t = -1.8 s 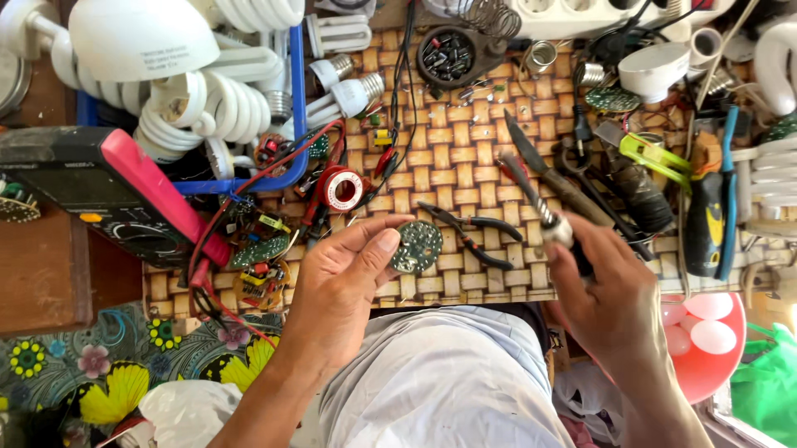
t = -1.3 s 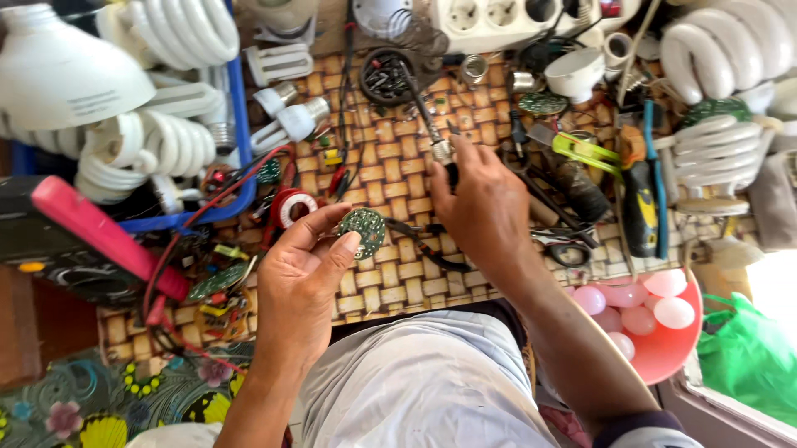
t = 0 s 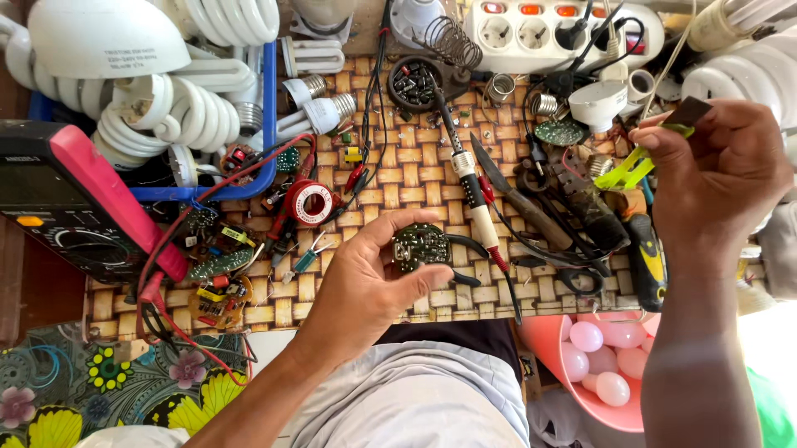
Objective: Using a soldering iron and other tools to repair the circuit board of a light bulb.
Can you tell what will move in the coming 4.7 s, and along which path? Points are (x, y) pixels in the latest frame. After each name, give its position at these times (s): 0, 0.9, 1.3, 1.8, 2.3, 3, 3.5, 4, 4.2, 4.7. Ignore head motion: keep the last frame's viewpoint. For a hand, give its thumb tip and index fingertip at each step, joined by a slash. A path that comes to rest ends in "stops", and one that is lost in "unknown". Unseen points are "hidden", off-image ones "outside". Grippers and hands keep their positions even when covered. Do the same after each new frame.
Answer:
round green bulb circuit board: (421, 249) (394, 214) (400, 218) (402, 222) (415, 242) (411, 370) (397, 399) (399, 374) (401, 371) (400, 364)
lime green utility knife: (639, 159) (553, 191) (542, 195) (539, 195) (562, 217) (559, 372) (543, 390) (534, 363) (536, 360) (530, 355)
left hand: (449, 275)/(439, 223) (409, 236)/(394, 183) (406, 236)/(398, 187) (411, 237)/(401, 191) (422, 253)/(415, 212) (429, 381)/(415, 343) (418, 402)/(401, 369) (416, 380)/(401, 346) (418, 377)/(403, 343) (419, 371)/(402, 337)
right hand: (637, 126)/(697, 121) (452, 210)/(442, 201) (444, 221)/(438, 205) (442, 226)/(436, 213) (463, 248)/(450, 234) (450, 370)/(450, 362) (440, 395)/(437, 388) (443, 377)/(436, 363) (441, 370)/(440, 362) (444, 368)/(439, 357)

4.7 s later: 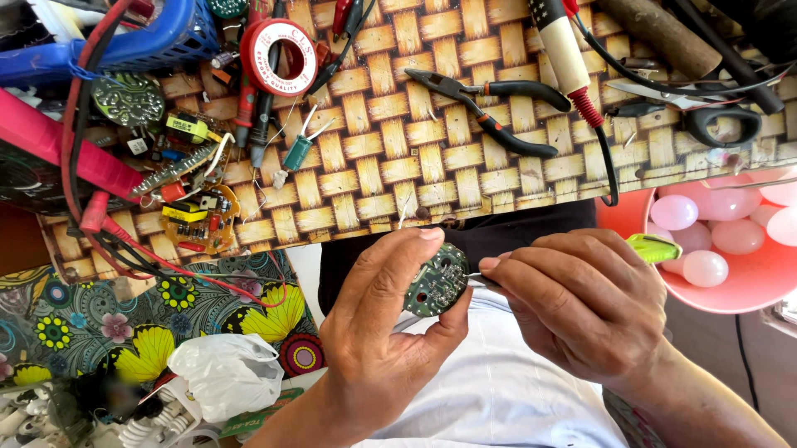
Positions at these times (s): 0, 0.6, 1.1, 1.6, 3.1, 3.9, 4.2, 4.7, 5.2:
round green bulb circuit board: (437, 280) (439, 277) (442, 275) (442, 270) (443, 265) stops
lime green utility knife: (648, 249) (647, 243) (647, 241) (642, 235) (645, 230) stops
left hand: (466, 285)/(435, 242) (466, 279)/(437, 239) (465, 279)/(439, 236) (465, 274)/(439, 232) (470, 270)/(441, 226) stops
right hand: (503, 279)/(494, 264) (497, 278)/(487, 262) (500, 270)/(492, 255) (506, 267)/(493, 251) (503, 268)/(488, 248) (503, 263)/(488, 247) (506, 255)/(494, 239) stops

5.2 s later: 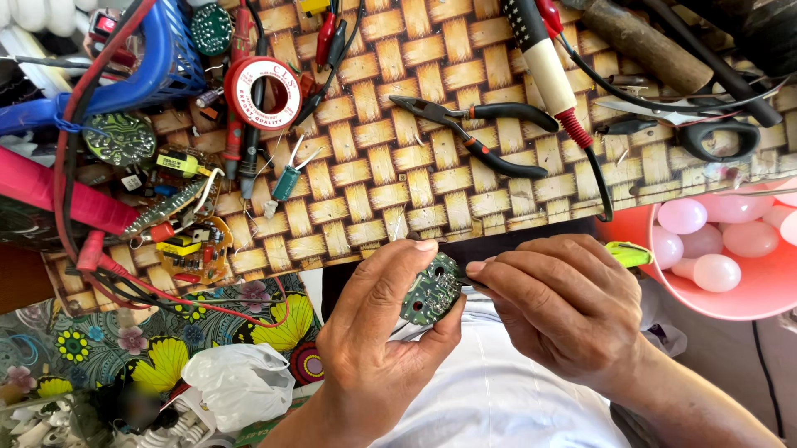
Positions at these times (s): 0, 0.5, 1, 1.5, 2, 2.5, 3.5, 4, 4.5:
left hand: (459, 292)/(428, 254) (451, 287)/(424, 249) (452, 289)/(424, 248) (450, 292)/(424, 252) (448, 292)/(423, 252) (450, 288)/(423, 254) (451, 289)/(423, 255) (447, 288)/(423, 253) (442, 285)/(417, 252)

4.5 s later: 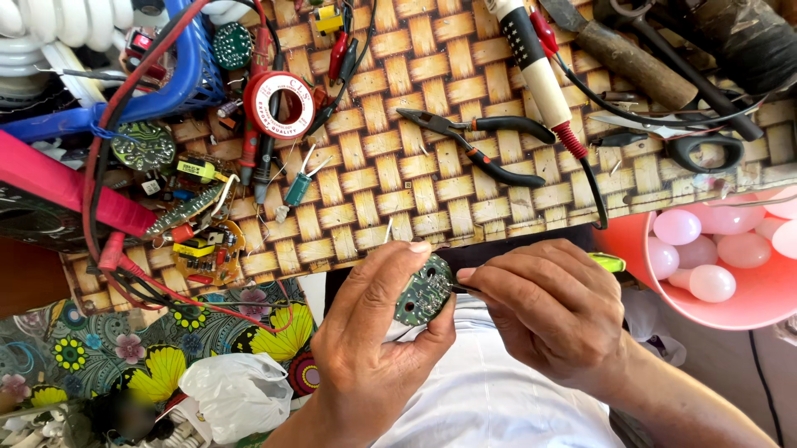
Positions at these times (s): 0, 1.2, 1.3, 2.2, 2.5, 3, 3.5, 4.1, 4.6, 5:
round green bulb circuit board: (423, 291) (416, 307) (418, 305) (418, 298) stops
left hand: (445, 287)/(422, 254) (456, 303)/(410, 278) (455, 302)/(411, 275) (452, 297)/(409, 270) (451, 295)/(406, 268) (453, 294)/(410, 264) stops

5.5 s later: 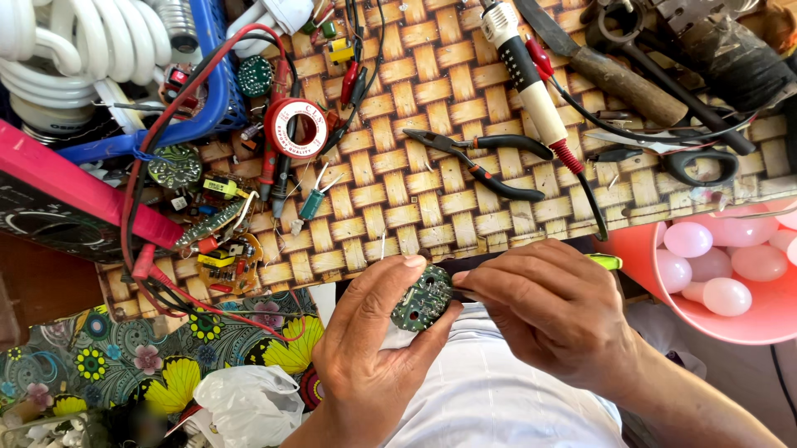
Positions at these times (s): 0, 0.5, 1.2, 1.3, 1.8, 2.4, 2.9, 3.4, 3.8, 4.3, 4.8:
round green bulb circuit board: (422, 299) (415, 296) (393, 288) (393, 288) (388, 281) (387, 282) (391, 280) (392, 282) (390, 280) (381, 284) (371, 274)
lime green utility knife: (603, 261) (628, 260) (637, 231) (639, 226) (607, 218) (608, 220) (608, 216) (611, 219) (607, 219) (744, 186) (769, 133)
left hand: (455, 300)/(417, 269) (447, 296)/(409, 269) (430, 288)/(389, 256) (430, 286)/(389, 256) (418, 279)/(381, 244) (416, 281)/(379, 239) (418, 278)/(379, 238) (422, 278)/(380, 243) (420, 275)/(378, 238) (423, 279)/(373, 254) (415, 268)/(361, 245)
right hand: (482, 290)/(463, 279) (507, 275)/(490, 266) (524, 231)/(502, 226) (468, 272)/(466, 245) (441, 275)/(439, 251) (444, 273)/(443, 252) (441, 276)/(435, 251) (445, 278)/(436, 253) (441, 282)/(431, 254) (542, 168)/(536, 163) (564, 87)/(564, 57)

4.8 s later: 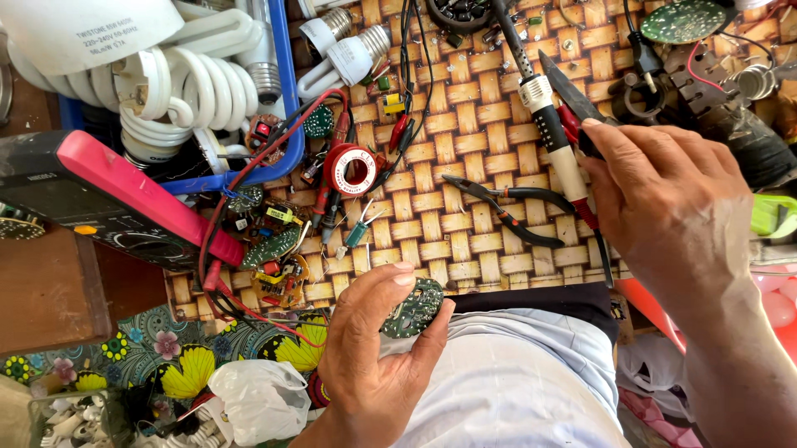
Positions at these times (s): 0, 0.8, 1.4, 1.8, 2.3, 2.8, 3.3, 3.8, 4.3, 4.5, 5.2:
round green bulb circuit board: (412, 307) (424, 294) (440, 300) (441, 298) (444, 301) (444, 299) (426, 292) (377, 266) (344, 280) (336, 273) (333, 259)
soldering iron: (545, 117) (545, 117) (545, 117) (545, 117) (545, 117) (545, 117) (545, 117) (545, 117) (544, 120) (558, 154) (598, 271)
lime green utility knife: (766, 217) (766, 195) (640, 236) (641, 238) (645, 236) (648, 239) (653, 199) (659, 154) (601, 182) stops
left hand: (448, 304)/(408, 285) (455, 291)/(418, 267) (469, 298)/(428, 264) (469, 296)/(435, 266) (470, 300)/(436, 268) (471, 293)/(437, 267) (456, 291)/(421, 261) (407, 272)/(363, 230) (388, 283)/(323, 244) (377, 278)/(315, 235) (354, 271)/(310, 222)
right hand: (589, 152)/(591, 126) (597, 195)/(597, 184) (494, 298)/(497, 277) (500, 307)/(490, 282) (502, 301)/(495, 277) (502, 304)/(495, 280) (597, 201)/(582, 209) (621, 130)/(639, 108) (549, 137)/(566, 115) (565, 176)/(577, 152) (575, 282)/(607, 251)

